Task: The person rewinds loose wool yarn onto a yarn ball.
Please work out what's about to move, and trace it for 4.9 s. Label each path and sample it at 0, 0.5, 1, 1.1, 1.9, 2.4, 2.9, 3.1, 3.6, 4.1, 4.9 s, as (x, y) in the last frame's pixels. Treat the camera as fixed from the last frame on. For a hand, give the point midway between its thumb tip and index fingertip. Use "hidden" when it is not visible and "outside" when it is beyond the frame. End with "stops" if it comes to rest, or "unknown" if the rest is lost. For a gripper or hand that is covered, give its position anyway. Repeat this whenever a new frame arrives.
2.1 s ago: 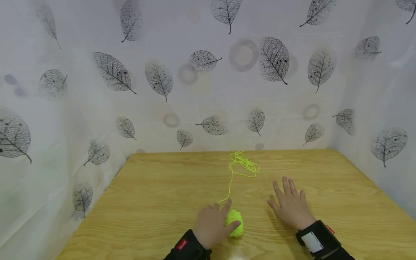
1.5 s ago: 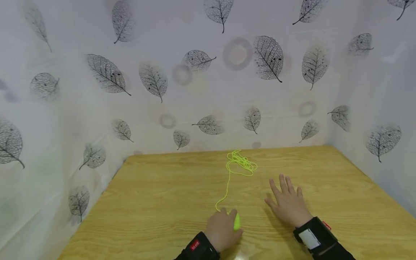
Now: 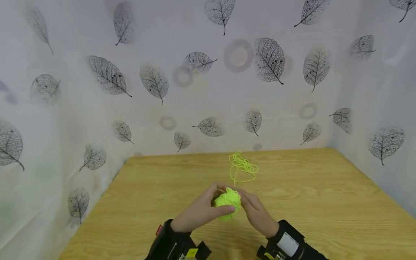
neon yellow yarn ball with loose strand: (228, 201) (224, 190) (218, 186) (219, 188) (234, 204) (242, 216) (243, 213) (239, 204) (232, 190) (230, 192) (242, 216)
left hand: (232, 200) (225, 186) (222, 185) (222, 186) (235, 194) (241, 207) (239, 209) (236, 202) (229, 189) (229, 190) (240, 212)
right hand: (231, 192) (227, 213) (224, 219) (226, 219) (247, 207) (253, 192) (244, 193) (239, 197) (229, 210) (235, 217) (249, 195)

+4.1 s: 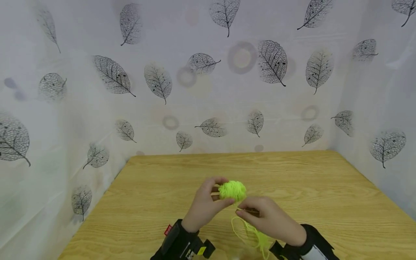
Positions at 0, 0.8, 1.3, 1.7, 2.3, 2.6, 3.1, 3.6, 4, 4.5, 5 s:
neon yellow yarn ball with loose strand: (233, 191) (244, 216) (240, 207) (223, 180) (221, 177) (225, 187) (231, 204) (238, 214) (227, 184) (223, 180) (228, 193)
left hand: (232, 190) (242, 211) (236, 203) (218, 179) (218, 176) (224, 186) (233, 202) (235, 208) (223, 183) (220, 178) (228, 190)
right hand: (237, 216) (251, 194) (250, 188) (242, 196) (237, 210) (240, 210) (250, 192) (248, 183) (234, 192) (229, 204) (238, 200)

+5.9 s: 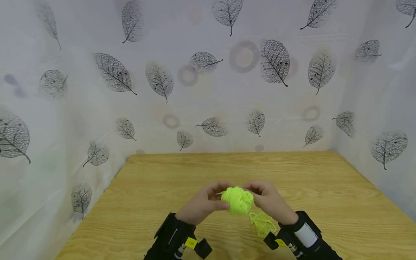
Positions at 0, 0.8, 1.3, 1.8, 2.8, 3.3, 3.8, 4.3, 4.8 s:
neon yellow yarn ball with loose strand: (237, 200) (230, 183) (237, 196) (245, 208) (232, 184) (229, 184) (238, 198) (243, 205) (235, 190)
left hand: (235, 196) (226, 181) (237, 194) (242, 204) (228, 182) (226, 182) (237, 194) (239, 199) (231, 186)
right hand: (240, 193) (228, 208) (244, 198) (245, 192) (226, 209) (234, 208) (247, 195) (246, 189) (241, 197)

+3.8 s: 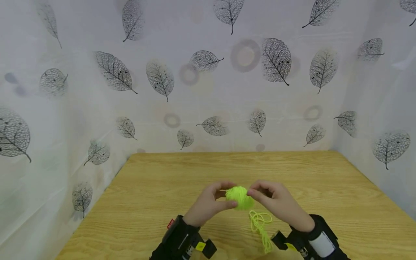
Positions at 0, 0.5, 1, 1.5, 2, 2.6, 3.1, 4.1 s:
neon yellow yarn ball with loose strand: (239, 198) (244, 204) (236, 189) (232, 185) (232, 188) (235, 201) (239, 209) (221, 176)
left hand: (237, 194) (240, 199) (232, 186) (228, 181) (230, 185) (234, 197) (236, 203) (216, 175)
right hand: (248, 195) (247, 188) (241, 197) (230, 209) (240, 203) (253, 190) (255, 185) (241, 192)

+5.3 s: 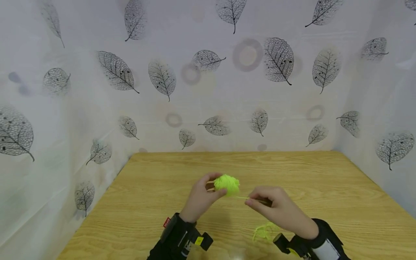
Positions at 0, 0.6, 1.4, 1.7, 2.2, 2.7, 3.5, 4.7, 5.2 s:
neon yellow yarn ball with loose strand: (227, 185) (243, 214) (240, 199) (235, 189) (226, 179) (229, 183) (245, 210) (221, 174) (216, 170)
left hand: (225, 182) (242, 208) (235, 192) (232, 185) (223, 176) (226, 181) (241, 204) (217, 172) (211, 168)
right hand: (246, 204) (254, 194) (240, 198) (233, 203) (230, 220) (243, 218) (258, 190) (241, 197) (234, 215)

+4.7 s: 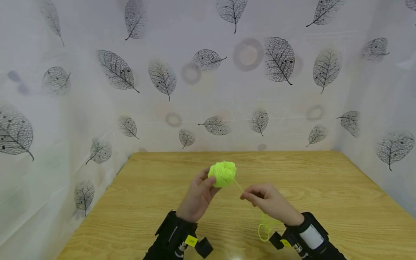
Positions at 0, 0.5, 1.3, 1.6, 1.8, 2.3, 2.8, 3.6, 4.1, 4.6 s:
neon yellow yarn ball with loose strand: (222, 174) (217, 170) (228, 187) (238, 202) (245, 217) (246, 218) (231, 186) (213, 167) (211, 168) (214, 171)
left hand: (217, 172) (212, 168) (227, 183) (238, 198) (244, 211) (242, 210) (226, 182) (208, 167) (206, 168) (210, 171)
right hand: (242, 197) (235, 215) (255, 213) (260, 203) (262, 194) (259, 184) (250, 188) (237, 218) (241, 230) (254, 219)

